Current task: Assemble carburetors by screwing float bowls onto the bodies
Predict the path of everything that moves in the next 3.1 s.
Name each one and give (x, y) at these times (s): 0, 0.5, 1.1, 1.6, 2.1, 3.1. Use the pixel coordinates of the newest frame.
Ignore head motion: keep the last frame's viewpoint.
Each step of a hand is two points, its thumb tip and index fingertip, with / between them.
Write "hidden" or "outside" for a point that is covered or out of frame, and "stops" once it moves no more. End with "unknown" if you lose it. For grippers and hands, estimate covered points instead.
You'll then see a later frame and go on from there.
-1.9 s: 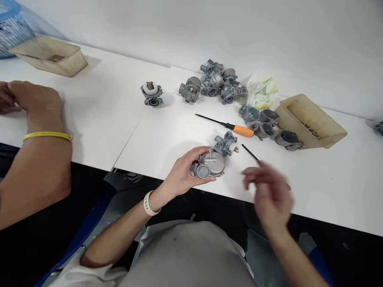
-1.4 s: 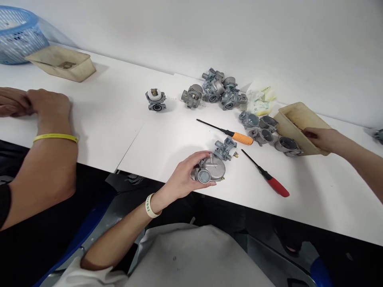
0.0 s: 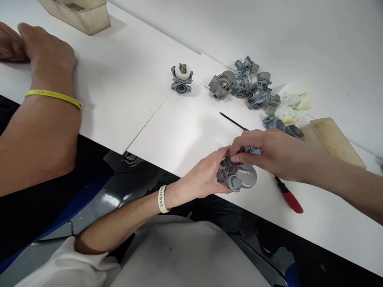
left hand: (240, 191)/(237, 153) (243, 194)/(233, 164) (243, 194)/(237, 162) (242, 192)/(239, 155) stops
right hand: (235, 153)/(232, 159) (232, 155)/(232, 162) (232, 159)/(233, 156) (240, 158)/(239, 152) (245, 182)/(235, 153) (236, 184)/(235, 156)

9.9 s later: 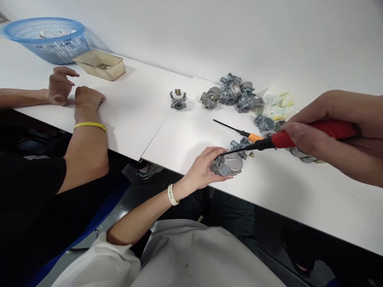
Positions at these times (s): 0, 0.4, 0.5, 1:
red-handled screwdriver: (282, 140) (267, 130) (263, 127) (249, 119)

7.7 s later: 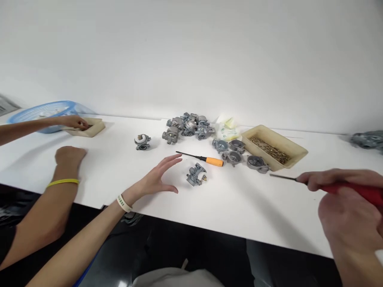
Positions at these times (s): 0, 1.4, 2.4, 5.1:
carburetor body with white float: (196, 175) (196, 178) (179, 178) (188, 171)
grey metal float bowl: (258, 163) (230, 189) (188, 178) (190, 164)
red-handled screwdriver: (326, 186) (255, 203) (203, 203) hidden
left hand: (177, 190)/(182, 160) (199, 198)/(202, 168) (193, 193)/(185, 164) (189, 173)/(190, 156)
right hand: (318, 175)/(313, 169) (241, 195)/(238, 186) (200, 188)/(190, 176) unknown

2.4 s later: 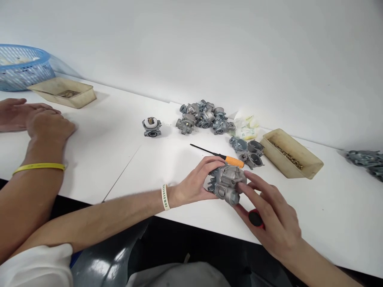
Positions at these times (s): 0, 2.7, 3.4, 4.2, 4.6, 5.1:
carburetor body with white float: (214, 181) (212, 169) (225, 186) (219, 177) (217, 173) (219, 180)
grey metal float bowl: (230, 183) (217, 162) (233, 182) (226, 172) (223, 165) (225, 172)
red-handled screwdriver: (256, 218) hidden (262, 200) (248, 188) (242, 177) (294, 148)
small brass screw: hidden hidden (242, 193) (229, 185) (226, 177) hidden
left hand: (228, 199)/(227, 165) (217, 173)/(212, 151) (231, 203)/(230, 169) (230, 190)/(223, 161) (223, 179)/(218, 158) (225, 184)/(223, 161)

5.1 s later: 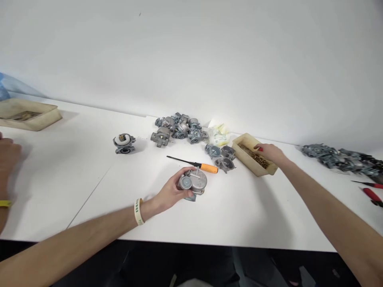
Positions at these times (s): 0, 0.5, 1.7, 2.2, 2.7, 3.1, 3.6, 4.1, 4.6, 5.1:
carburetor body with white float: (191, 189) (194, 187) (194, 188) (194, 190) (195, 194) (195, 196) (193, 190) stops
grey metal float bowl: (194, 181) (197, 180) (197, 182) (202, 190) (204, 195) (205, 198) (201, 191) stops
red-handled screwdriver: (260, 149) (258, 148) hidden (242, 159) (243, 160) (244, 162) (245, 165) (228, 164) (224, 174) (243, 172)
small brass screw: hidden hidden hidden (224, 163) (199, 183) (199, 185) hidden hidden hidden hidden
left hand: (195, 193)/(196, 170) (199, 197)/(199, 171) (199, 199)/(199, 173) (201, 212)/(204, 179) (202, 217)/(206, 183) (202, 217)/(205, 184) (201, 212)/(203, 178) (201, 214)/(203, 180) (201, 210)/(203, 177) (201, 213)/(204, 179)
right hand: (255, 149)/(258, 149) (252, 146)/(254, 148) (244, 141)/(249, 145) (228, 162)/(229, 164) (200, 180)/(206, 187) (201, 179)/(206, 184) (262, 143)/(280, 149) (240, 149)/(255, 154) (241, 169)/(257, 178) (245, 165)/(258, 161)

